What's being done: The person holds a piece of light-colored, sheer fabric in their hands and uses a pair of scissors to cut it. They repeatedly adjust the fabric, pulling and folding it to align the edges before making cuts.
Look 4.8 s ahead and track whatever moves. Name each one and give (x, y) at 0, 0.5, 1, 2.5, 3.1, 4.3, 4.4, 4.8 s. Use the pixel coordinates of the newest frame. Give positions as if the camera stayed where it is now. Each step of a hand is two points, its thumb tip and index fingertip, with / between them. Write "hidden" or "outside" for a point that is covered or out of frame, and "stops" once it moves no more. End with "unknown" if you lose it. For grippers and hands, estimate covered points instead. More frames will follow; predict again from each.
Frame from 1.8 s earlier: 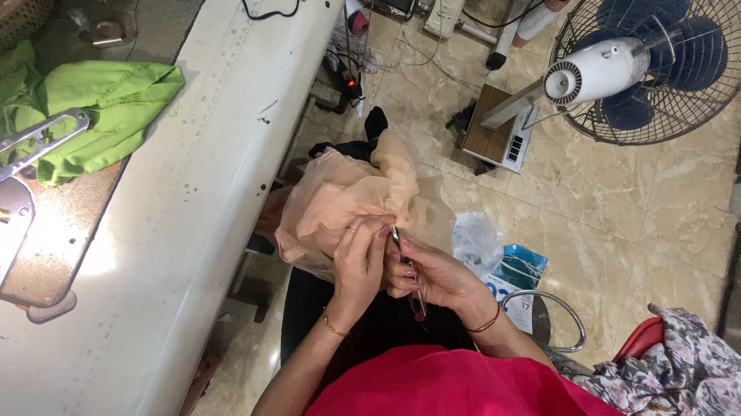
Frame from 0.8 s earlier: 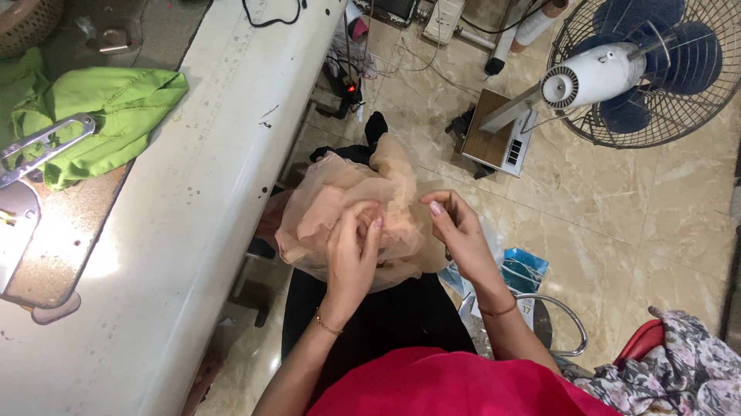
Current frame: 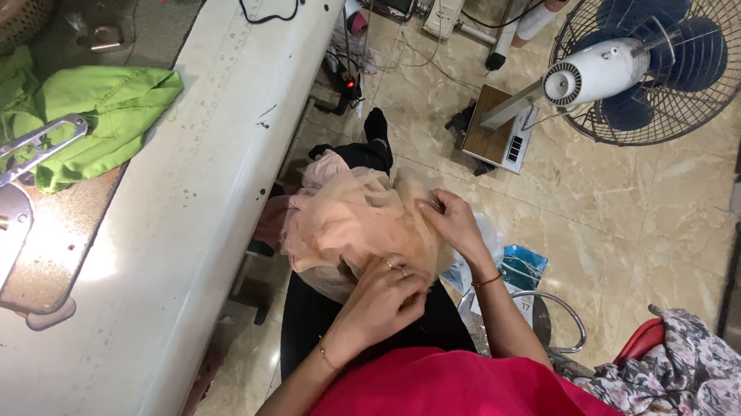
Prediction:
sheer peach tulle garment: (359, 225) (396, 234) (439, 255) (417, 251) (496, 204) (422, 246) (420, 248) (444, 253)
small red-handled thread snips: (438, 206) (508, 224) (624, 255) (484, 195) hidden hidden hidden outside
left hand: (421, 298)/(422, 291) (392, 261)/(390, 248) (410, 193)/(427, 181) (429, 220)/(452, 174) (401, 219)/(394, 190) (380, 218)/(387, 207) (368, 225)/(376, 204) (373, 217)/(356, 185)
right hand: (420, 207)/(428, 198) (514, 194)/(485, 188) (642, 302)/(555, 242) (464, 205)/(451, 188) outside (469, 152)/(450, 155) (493, 145)/(479, 145) (717, 163)/(681, 167)

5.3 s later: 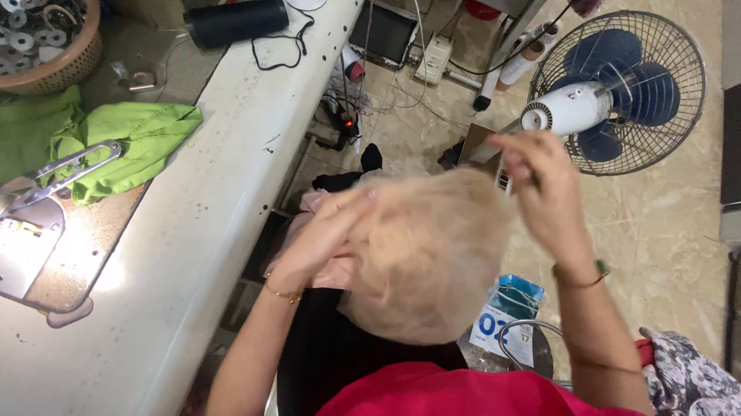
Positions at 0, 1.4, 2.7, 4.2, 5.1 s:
sheer peach tulle garment: (411, 252) (414, 243) (412, 233) (485, 203) (404, 219)
small red-handled thread snips: hidden (464, 198) hidden hidden (459, 306)
left hand: (374, 203)/(387, 209) (431, 207)/(441, 170) (397, 178)/(425, 180) (385, 191)/(384, 197) (392, 186)/(440, 200)
right hand: (509, 160)/(497, 143) (454, 206)/(436, 155) (450, 168)/(428, 134) outside/(714, 58) (420, 334)/(389, 325)

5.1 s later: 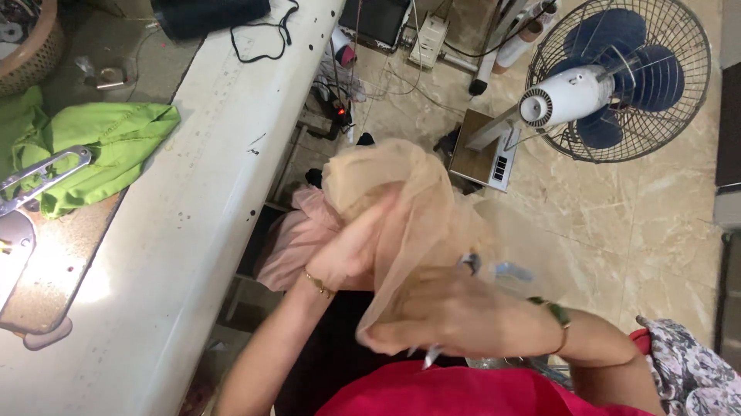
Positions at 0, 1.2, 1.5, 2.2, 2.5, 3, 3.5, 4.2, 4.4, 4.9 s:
sheer peach tulle garment: (394, 220) (358, 214) (352, 221) (345, 211) (350, 209) stops
small red-handled thread snips: (452, 312) (416, 191) (384, 182) (420, 245) (401, 249) (396, 235) (401, 240) (396, 233) stops
left hand: (381, 184)/(431, 198) (317, 236)/(340, 226) (325, 230)/(353, 221) (337, 207)/(340, 189) (351, 213)/(356, 199) (357, 217)/(368, 205) (365, 220)/(371, 207) (371, 224)/(384, 219) stops
right hand: (412, 341)/(380, 335) (400, 187)/(388, 170) (369, 192)/(347, 147) (417, 238)/(397, 209) (391, 246)/(372, 219) (388, 234)/(378, 197) (394, 239)/(385, 202) (390, 234)/(381, 206) stops

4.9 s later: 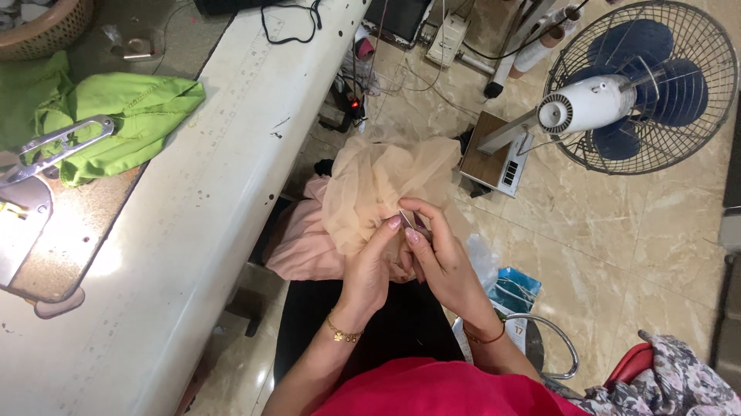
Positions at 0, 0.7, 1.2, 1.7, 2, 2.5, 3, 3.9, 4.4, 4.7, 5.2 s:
left hand: (391, 221)/(401, 214) (391, 223)/(399, 214) (392, 221)/(400, 214) (392, 223)/(401, 217) (393, 223)/(404, 220) (391, 223)/(398, 214) (392, 224)/(403, 220) (394, 224)/(405, 222) (392, 224)/(396, 212) (367, 232)/(314, 209) (394, 227)/(389, 202)
right hand: (410, 233)/(402, 204) (412, 232)/(402, 206) (417, 229)/(403, 206) (411, 233)/(402, 206) (412, 232)/(402, 206) (411, 233)/(402, 206) (411, 233)/(402, 207) (412, 233)/(403, 207) (418, 230)/(405, 205) (424, 227)/(409, 204) (410, 237)/(395, 214)

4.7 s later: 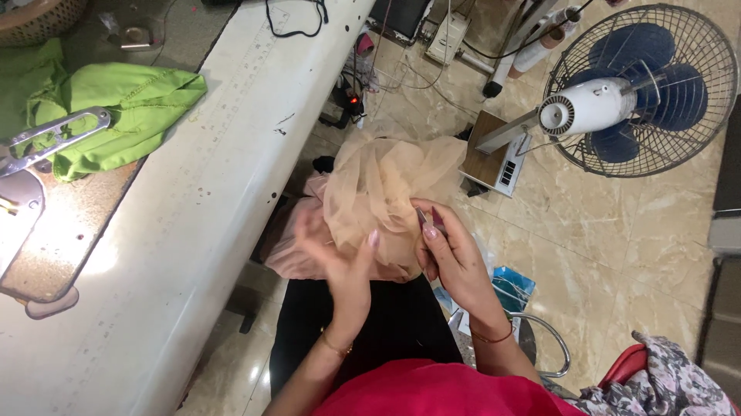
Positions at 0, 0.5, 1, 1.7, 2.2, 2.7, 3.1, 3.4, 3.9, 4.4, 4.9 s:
sheer peach tulle garment: (376, 206) (380, 207) (379, 206) (385, 208) (385, 215) (388, 216) (389, 217) (389, 216) (384, 210) (396, 218) (398, 229)
small red-handled thread snips: (430, 231) (419, 244) (437, 246) (440, 242) (444, 244) (430, 246) (424, 244) (425, 245) (457, 246) (489, 248) (458, 240)
left hand: (370, 232)/(316, 207) (397, 227)/(393, 202) (402, 227)/(393, 221) (410, 229)/(415, 215) (401, 235)/(404, 232) (399, 226)/(399, 227) (404, 226)/(402, 224) (404, 226)/(403, 222) (357, 187)/(363, 187) (377, 241)/(404, 208) (395, 240)/(403, 232)
right hand: (427, 228)/(412, 205) (413, 238)/(398, 214) (433, 231)/(414, 211) (436, 237)/(415, 219) (434, 244)/(419, 217) (415, 246)/(417, 238) (411, 246)/(415, 240) (410, 245)/(412, 244) (405, 272)/(408, 226) (468, 231)/(465, 229) (478, 157)/(471, 148)

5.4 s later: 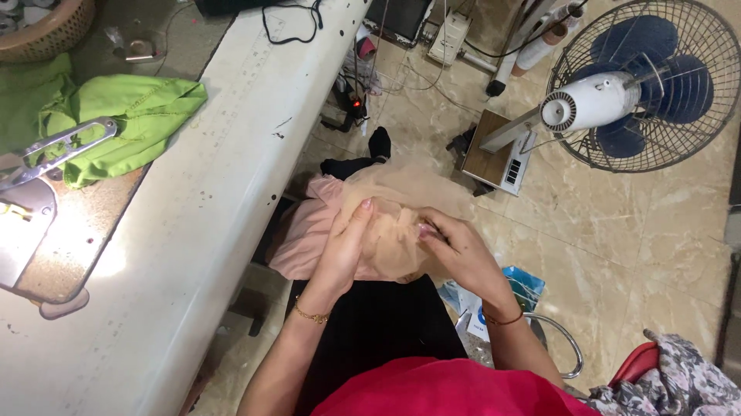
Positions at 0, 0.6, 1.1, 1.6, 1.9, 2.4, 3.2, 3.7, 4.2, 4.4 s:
small red-handled thread snips: (431, 229) (464, 217) (446, 240) (445, 238) (434, 241) (437, 237) (444, 247) (426, 247) (438, 237) (437, 239)
left hand: (364, 204)/(381, 199) (386, 228)/(382, 193) (392, 223)/(390, 196) (398, 233)/(385, 189) (403, 234)/(388, 193) (402, 232)/(385, 192) (402, 232)/(385, 195) (403, 228)/(383, 200) (404, 236)/(387, 206) (400, 234)/(383, 203)
right hand: (421, 235)/(417, 220) (440, 214)/(448, 216) (431, 243)/(417, 222) (416, 235)/(418, 221) (429, 236)/(420, 219) (421, 232)/(418, 219) (422, 236)/(418, 224) (424, 243)/(416, 223) (418, 241)/(415, 228) (412, 245)/(414, 230)

